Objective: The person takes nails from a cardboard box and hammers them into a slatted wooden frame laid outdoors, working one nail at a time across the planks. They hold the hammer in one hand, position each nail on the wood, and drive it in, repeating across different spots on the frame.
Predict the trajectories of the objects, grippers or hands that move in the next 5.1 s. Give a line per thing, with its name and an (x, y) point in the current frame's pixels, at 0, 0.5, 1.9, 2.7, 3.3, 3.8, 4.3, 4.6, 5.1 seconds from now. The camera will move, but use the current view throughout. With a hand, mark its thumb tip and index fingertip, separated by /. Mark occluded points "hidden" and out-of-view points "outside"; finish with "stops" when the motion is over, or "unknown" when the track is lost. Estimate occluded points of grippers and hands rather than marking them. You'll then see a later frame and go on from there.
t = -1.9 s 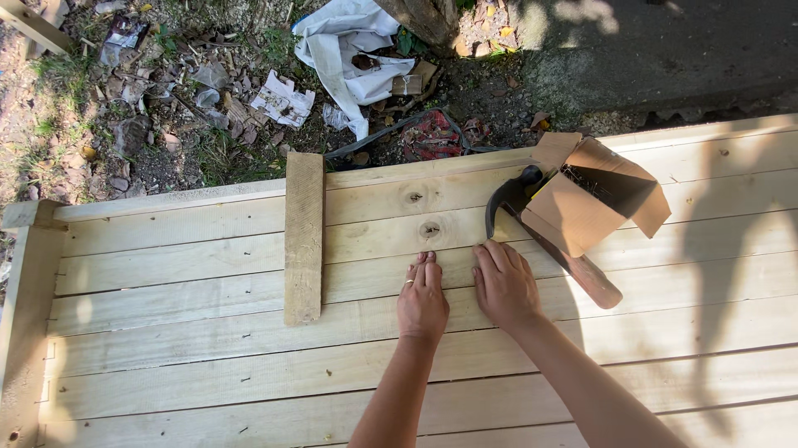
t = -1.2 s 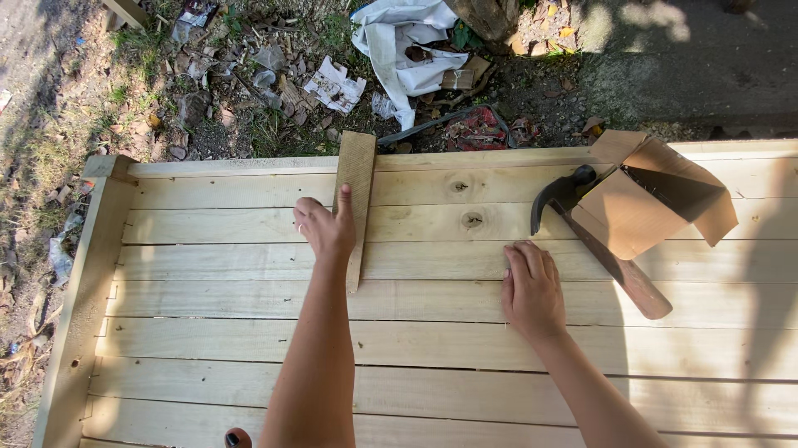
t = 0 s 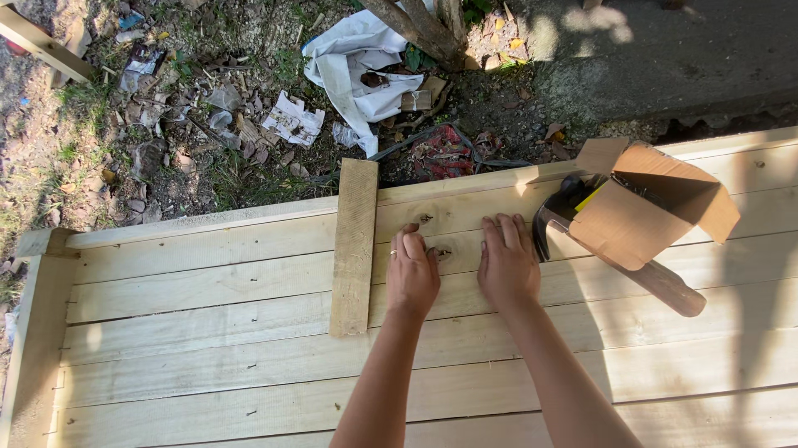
small metal nail: hidden hidden hidden (437, 256) (446, 260) (450, 261) stops
left hand: (431, 248)/(419, 245) (426, 262)/(425, 252) (421, 252)/(420, 255) (431, 254)/(432, 248) (441, 256)/(445, 258) (446, 256)/(449, 261) (444, 257)/(449, 261) (444, 255)/(449, 259) (452, 259)/(448, 241)
right hand: (486, 248)/(485, 222) (480, 254)/(479, 234) (479, 264)/(473, 231) (478, 264)/(471, 233) (477, 265)/(471, 233) (478, 266)/(472, 234) (478, 266)/(471, 234) (479, 262)/(472, 232) (539, 263)/(532, 234)

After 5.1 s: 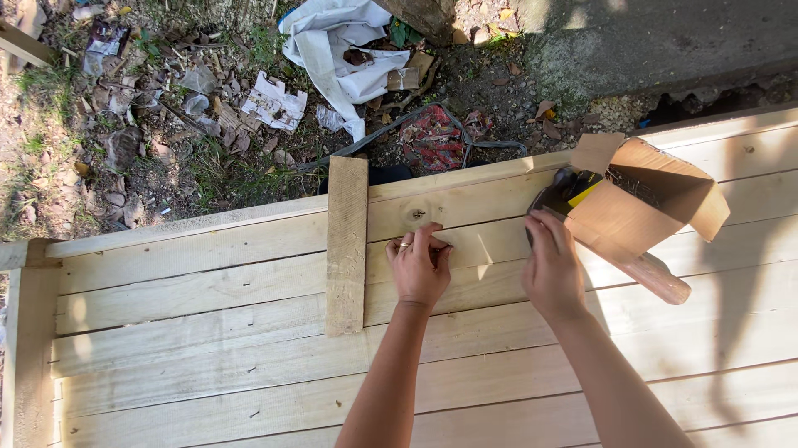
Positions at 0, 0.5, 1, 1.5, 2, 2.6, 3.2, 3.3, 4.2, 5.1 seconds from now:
claw hammer with wooden handle: (607, 248) (588, 257) (505, 279) (525, 292) (522, 290) (524, 292) (492, 303) (502, 311) (549, 254) (545, 258)
left hand: (446, 248)/(442, 231) (449, 244)/(442, 220) (448, 243)/(438, 220) (450, 242)/(435, 221) (428, 248)/(402, 219) (430, 254)/(406, 224) (429, 249)/(406, 219) (429, 252)/(406, 221) (430, 253)/(414, 227) (445, 289)/(425, 254)
right hand: (533, 251)/(526, 223) (559, 246)/(592, 236) (482, 269)/(496, 266) (500, 265)/(511, 275) (499, 275)/(512, 275) (502, 280)/(507, 272) (479, 298)/(488, 289) (485, 296)/(489, 285) (530, 250)/(557, 229) (481, 295)/(504, 264)

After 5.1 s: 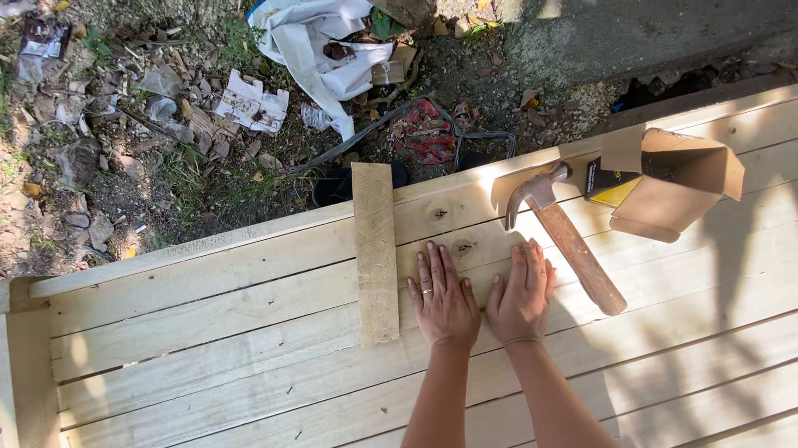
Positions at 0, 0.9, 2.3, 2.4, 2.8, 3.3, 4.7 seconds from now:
left hand: (463, 276)/(439, 243) (448, 279)/(423, 245) (441, 275)/(436, 264) (440, 275)/(436, 262) (447, 293)/(433, 265) (461, 310)/(443, 282) (448, 220)/(442, 206)
right hand: (497, 277)/(517, 246) (483, 278)/(499, 249) (667, 142)/(672, 128) (674, 156)/(670, 146) (493, 271)/(490, 270) (499, 286)/(490, 282) (504, 295)/(495, 287)

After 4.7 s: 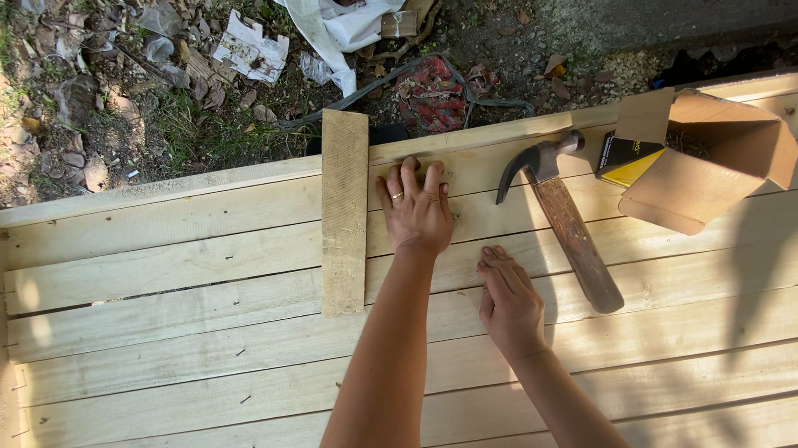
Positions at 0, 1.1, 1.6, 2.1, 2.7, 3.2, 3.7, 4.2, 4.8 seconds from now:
left hand: (442, 187)/(438, 171) (441, 186)/(438, 165) (447, 255)/(445, 242) (466, 269)/(458, 253) (468, 263)/(461, 252) (465, 260)/(462, 251) (471, 263)/(461, 244) (470, 259)/(462, 247) (467, 262)/(465, 262)
right hand: (493, 276)/(483, 266) (479, 268)/(472, 263) (479, 265)/(469, 259) (475, 265)/(475, 265) (476, 260)/(476, 260) (487, 265)/(482, 270) (489, 253)/(483, 252) (482, 259)/(480, 258) (476, 259)/(489, 219)

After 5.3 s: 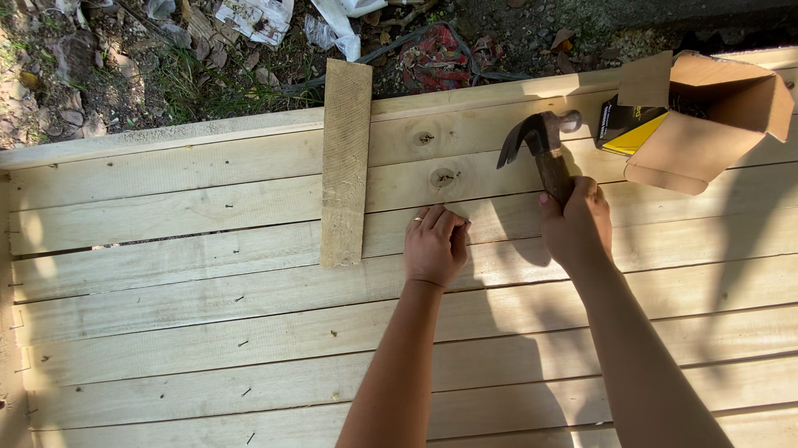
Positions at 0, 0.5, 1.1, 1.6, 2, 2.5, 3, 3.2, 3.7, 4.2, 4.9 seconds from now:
short wooden block: (345, 162) (345, 162) (345, 162) (345, 162) (345, 162) (345, 162) (345, 162) (345, 162) (345, 162) (345, 162) (331, 172)
claw hammer with wooden handle: (560, 190) (513, 291) (515, 291) (537, 308) (508, 295) (530, 296) (535, 305) (531, 280) (557, 195) (551, 203) (551, 203)
open cardboard box of nails: (692, 121) (692, 121) (692, 121) (692, 121) (692, 121) (692, 121) (692, 121) (692, 121) (692, 121) (683, 117) (413, 202)
small metal nail: (468, 224) hidden hidden hidden hidden (456, 247) stops
left hand: (466, 223)/(458, 227) (460, 228)/(456, 228) (462, 223)/(457, 224) (447, 238)/(445, 209) (443, 258)/(435, 223) (445, 255)/(436, 217) (446, 255)/(434, 214) (448, 254)/(435, 212) (446, 257)/(434, 216) (448, 258)/(434, 214) (347, 244)/(306, 213)
right hand: (542, 191)/(572, 183) (493, 288)/(507, 292) (498, 286)/(507, 295) (517, 287)/(520, 304) (489, 285)/(501, 295) (510, 284)/(516, 299) (513, 293)/(517, 274) (510, 269)/(521, 272) (539, 199)/(564, 182) (637, 146)/(664, 140) (435, 241)/(430, 232)

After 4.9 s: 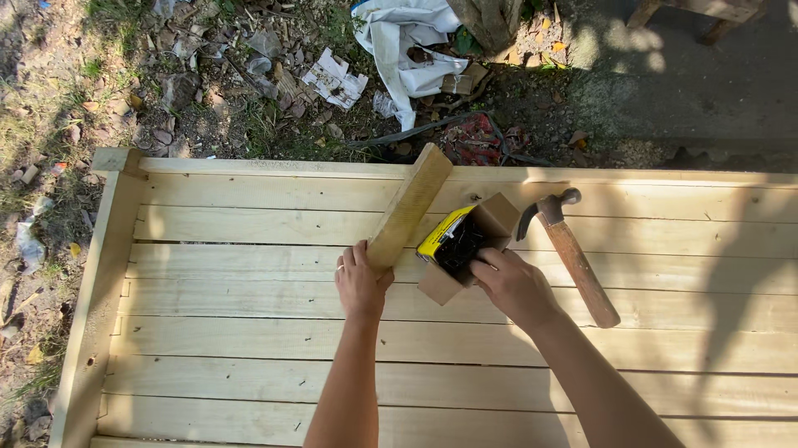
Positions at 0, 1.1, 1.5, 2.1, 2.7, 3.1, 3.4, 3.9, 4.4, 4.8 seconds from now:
short wooden block: (404, 214) (336, 258) (335, 267) stops
open cardboard box of nails: (468, 245) (419, 273) stops
small metal nail: hidden hidden (540, 279) (506, 310) (502, 313) (500, 315) (498, 314) (497, 316) (493, 316) (487, 321)
left hand: (392, 276)/(365, 245) (392, 317)/(365, 287) (386, 320)/(360, 296) (387, 346)/(377, 324) (475, 318)/(477, 312) (476, 316)/(474, 315) (475, 313)/(474, 313) (496, 325)/(491, 307) (493, 322)/(490, 313) (490, 320)/(492, 315)
right hand: (478, 279)/(475, 271) (425, 268)/(423, 260) (540, 275)/(546, 279) (509, 307)/(514, 311) (506, 313)/(506, 313) (503, 312)/(505, 313) (501, 310)/(504, 313) (504, 313)/(505, 314) (500, 312)/(501, 313) (491, 323)/(496, 313)

